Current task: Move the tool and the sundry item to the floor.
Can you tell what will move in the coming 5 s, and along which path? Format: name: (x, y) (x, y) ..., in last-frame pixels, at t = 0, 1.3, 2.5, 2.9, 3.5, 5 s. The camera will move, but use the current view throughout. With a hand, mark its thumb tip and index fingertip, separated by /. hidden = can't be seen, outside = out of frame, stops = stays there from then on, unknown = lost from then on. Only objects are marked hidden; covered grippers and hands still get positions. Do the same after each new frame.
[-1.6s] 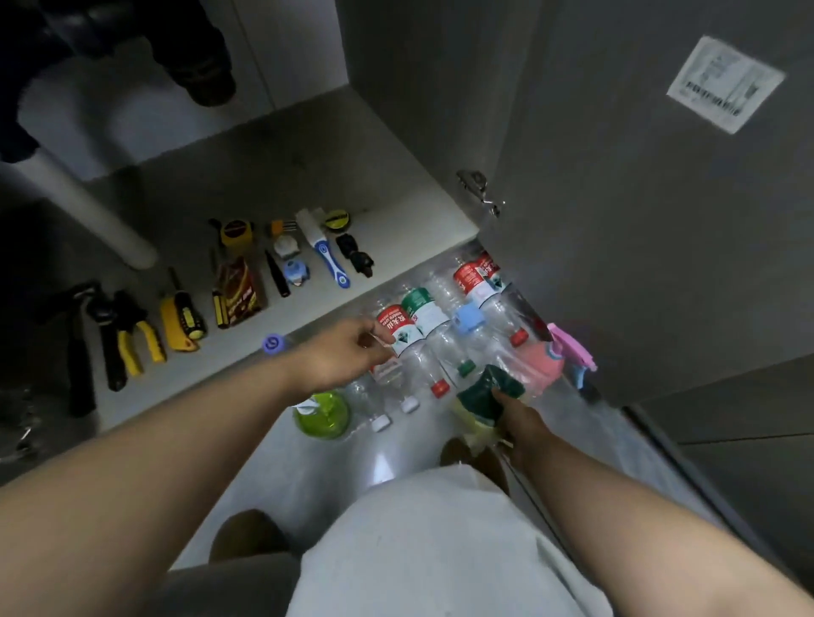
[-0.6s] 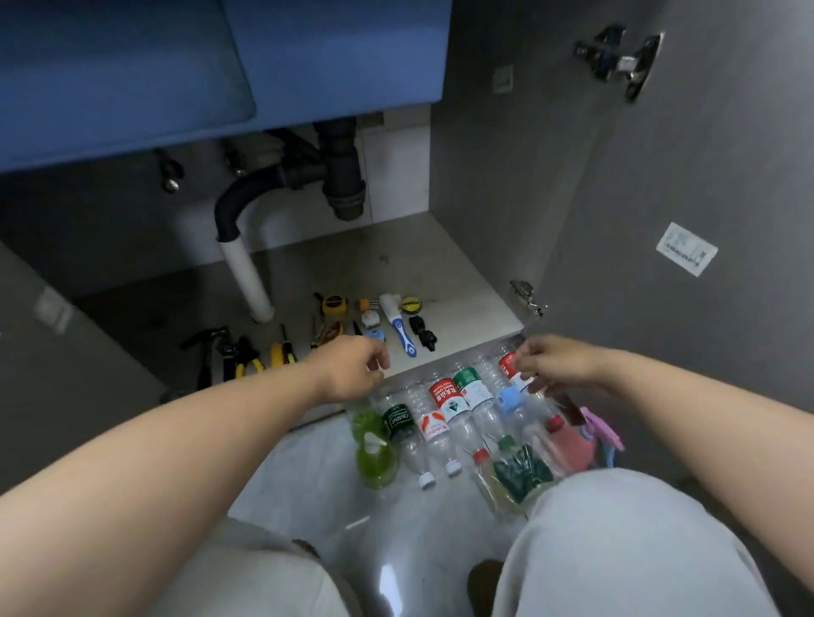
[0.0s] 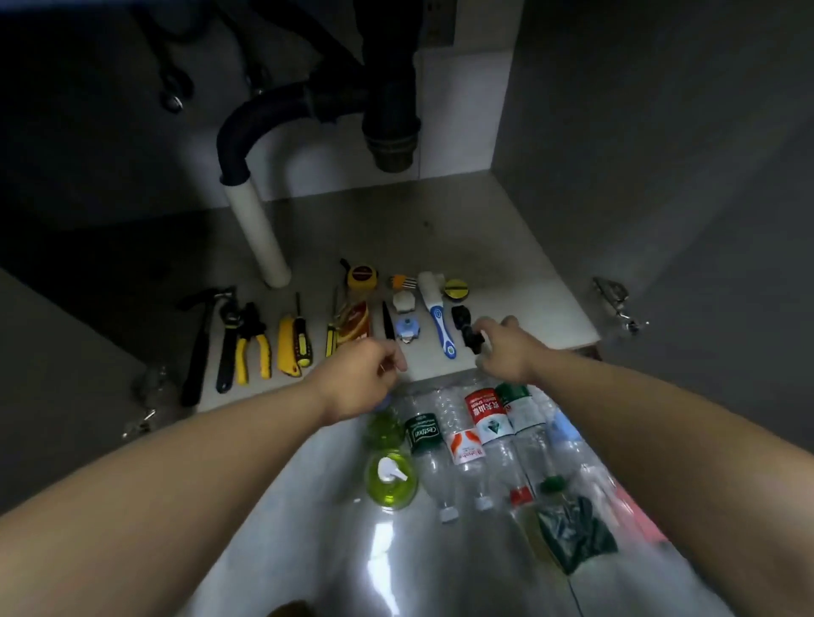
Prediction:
black sunglasses: (467, 328) (390, 328) (319, 417) (268, 451) (277, 426) hidden
small round yellow tin: (455, 290) (452, 289) (443, 318) (295, 484) (343, 442) (347, 416)
left hand: (391, 371)/(404, 369) (378, 311)/(375, 318) (312, 415)/(317, 412) (260, 460)/(258, 453) (265, 460)/(258, 434) (331, 362)/(351, 359)
right hand: (478, 360)/(476, 329) (461, 308)/(454, 278) (429, 327)/(438, 304) (293, 491)/(295, 477) (319, 504)/(328, 451) (428, 336)/(430, 335)

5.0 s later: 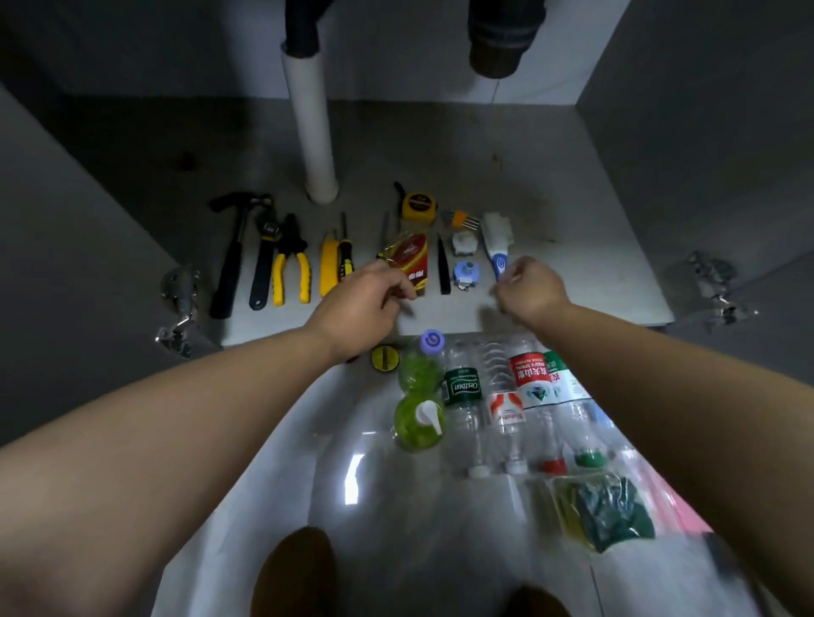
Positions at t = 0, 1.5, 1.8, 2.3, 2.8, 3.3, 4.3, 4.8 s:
blue and white scrub brush: (500, 258) (366, 272) (353, 270) (363, 270) (366, 290) (369, 303) (280, 422) (273, 402)
hex key set in orange holder: (462, 220) (462, 220) (456, 220) (493, 233) (509, 249) (505, 263) (312, 413) (352, 401)
left hand: (390, 297)/(413, 297) (370, 272)/(380, 284) (357, 270)/(367, 287) (366, 272)/(374, 283) (368, 292)/(378, 299) (373, 305)/(381, 298) (287, 438)/(301, 426) (270, 419)/(270, 395)
right hand: (498, 286)/(498, 285) (497, 252)/(491, 249) (466, 230)/(460, 223) (507, 252)/(509, 256) (513, 269)/(526, 276) (500, 277)/(500, 249) (316, 403)/(310, 390) (352, 421)/(346, 410)

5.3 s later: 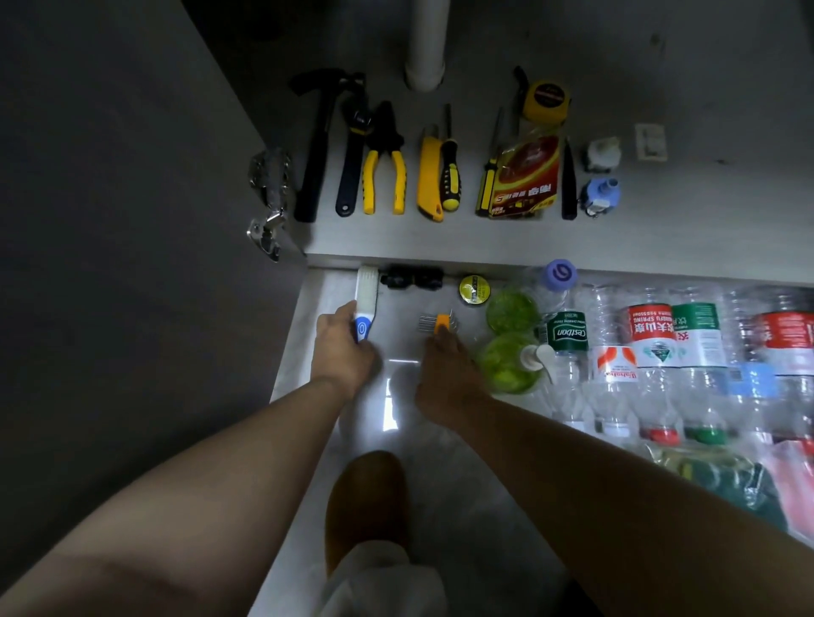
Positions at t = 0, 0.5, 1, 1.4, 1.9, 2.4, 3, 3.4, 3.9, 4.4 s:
blue and white scrub brush: (364, 324) (368, 286) (410, 359) stops
small blue plastic valve part: (600, 195) (600, 195) (601, 193) (602, 192) (593, 202) (585, 179) (506, 178) (456, 246) (382, 313) (398, 310)
small white plastic valve part: (603, 154) (603, 154) (603, 154) (603, 154) (603, 154) (603, 154) (610, 187) (570, 127) (426, 366) (447, 350)
left hand: (360, 344)/(357, 304) (368, 317)/(370, 293) (493, 179)/(512, 186) (557, 186)/(574, 166) (564, 195)/(577, 172) (614, 202)/(614, 163) (528, 194)/(518, 164) (477, 261)/(474, 231) (408, 325)/(387, 313) (412, 319)/(398, 304)
right hand: (424, 384)/(432, 331) (423, 368)/(422, 340) (615, 203)/(595, 202) (609, 202)/(612, 176) (598, 208)/(602, 187) (613, 164)/(606, 174) (633, 181)/(629, 176) (608, 114)/(590, 112) (435, 361)/(426, 352) (438, 388)/(441, 356)

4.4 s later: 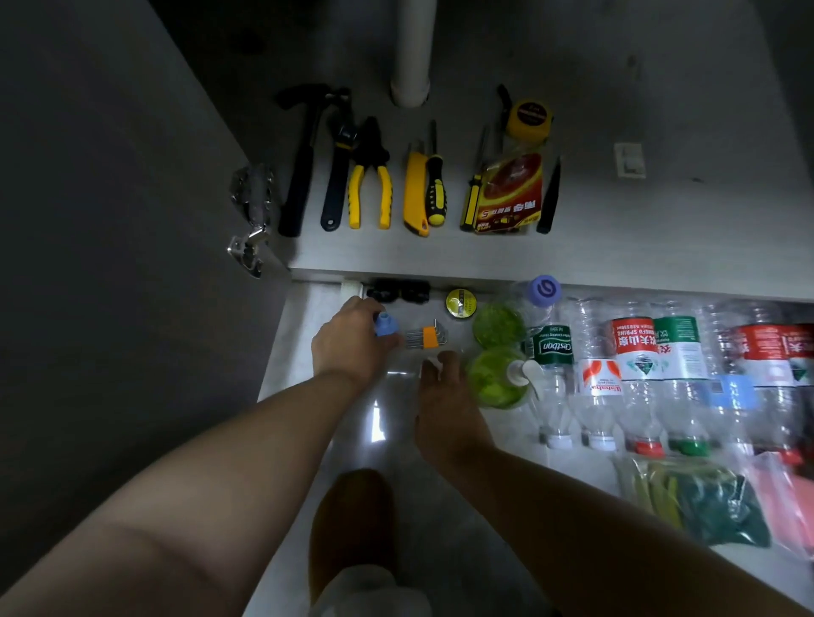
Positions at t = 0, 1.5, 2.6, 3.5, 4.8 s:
red and yellow packet: (510, 192) (514, 191) (498, 187) (689, 347) (662, 339)
yellow tape measure: (529, 121) (529, 121) (574, 149) (813, 356) (428, 269)
left hand: (399, 334)/(384, 318) (510, 218)/(523, 143) (498, 217)/(503, 138) (698, 391)/(698, 308) (431, 265)/(428, 262)
right hand: (425, 404)/(427, 370) (573, 207)/(570, 186) (562, 165)/(590, 121) (797, 363)/outside (550, 206)/(549, 201)

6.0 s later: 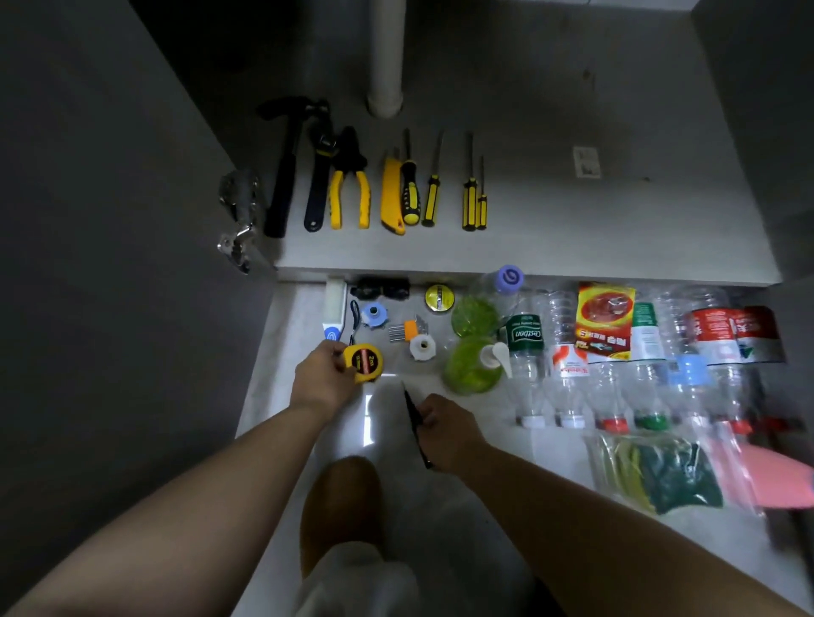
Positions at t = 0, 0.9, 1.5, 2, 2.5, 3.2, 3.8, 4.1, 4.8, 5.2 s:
black tweezers: (416, 424) (412, 379) stops
long yellow and black flathead screwdriver: (469, 193) (469, 193) (469, 193) (469, 193) (475, 187) (432, 202) (367, 399) (355, 410) (351, 405) (347, 409)
small yellow and black screwdriver: (482, 202) (482, 202) (482, 202) (482, 202) (532, 207) (552, 255) (461, 440) (466, 425) (463, 409) (463, 409)
left hand: (351, 370)/(347, 354) (355, 388)/(371, 359) (393, 268)/(415, 265) (460, 202)/(463, 183) (488, 202)/(458, 174) (428, 242)/(420, 233) (346, 426)/(353, 417) (335, 431)/(344, 426) (339, 410)/(338, 410) (389, 255)/(395, 237)
right hand: (413, 422)/(413, 424) (427, 424)/(414, 394) (487, 224)/(473, 237) (490, 210)/(496, 188) (523, 213)/(537, 214) (537, 274)/(537, 269) (465, 446)/(466, 440) (472, 431)/(470, 422) (423, 445)/(425, 454) (429, 257)/(423, 261)

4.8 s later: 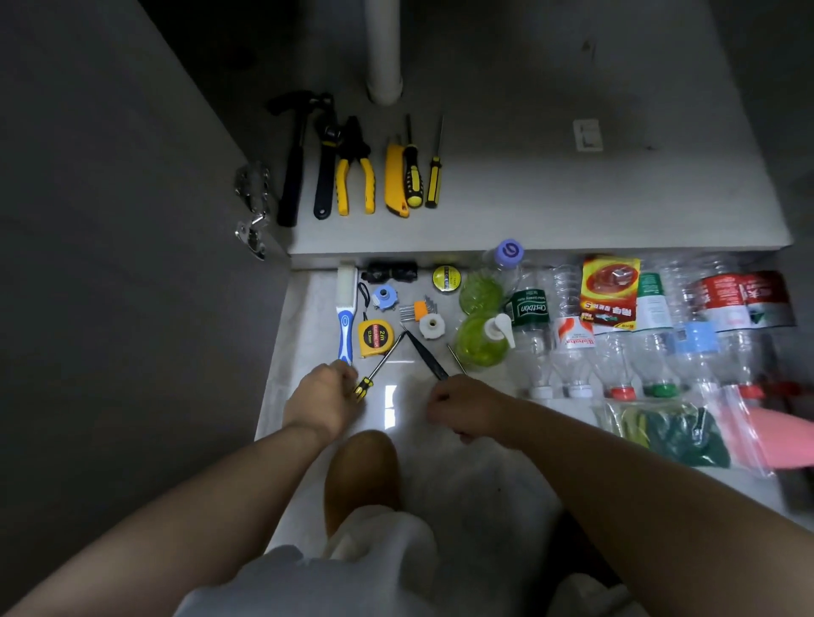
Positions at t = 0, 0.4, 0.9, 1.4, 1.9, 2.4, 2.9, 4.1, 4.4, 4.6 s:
slim yellow and black screwdriver: (435, 170) (435, 170) (436, 174) (514, 150) (576, 381) (541, 434) (527, 438) (519, 422) stops
screwdriver with thick black and yellow grip: (412, 170) (412, 170) (410, 148) (421, 167) (407, 340) (415, 400) (422, 409) (419, 399) stops
yellow utility knife: (394, 178) (394, 178) (394, 178) (394, 178) (394, 178) (394, 178) (394, 178) (386, 176) (391, 182) (418, 167)
left hand: (355, 387)/(354, 386) (393, 237)/(398, 220) (422, 186)/(416, 169) (431, 195)/(427, 172) (411, 380)/(413, 354) (432, 435)/(423, 409) (424, 440)/(432, 406) (370, 193)/(370, 159) (372, 183)/(363, 151) (388, 198)/(341, 154)
right hand: (434, 415)/(435, 422) (429, 236)/(425, 239) (441, 198)/(426, 179) (516, 173)/(532, 148) (568, 399)/(583, 396) (541, 443)/(544, 432) (534, 428)/(537, 433) (402, 212)/(383, 184) (411, 202)/(410, 173) (437, 192)/(447, 156)

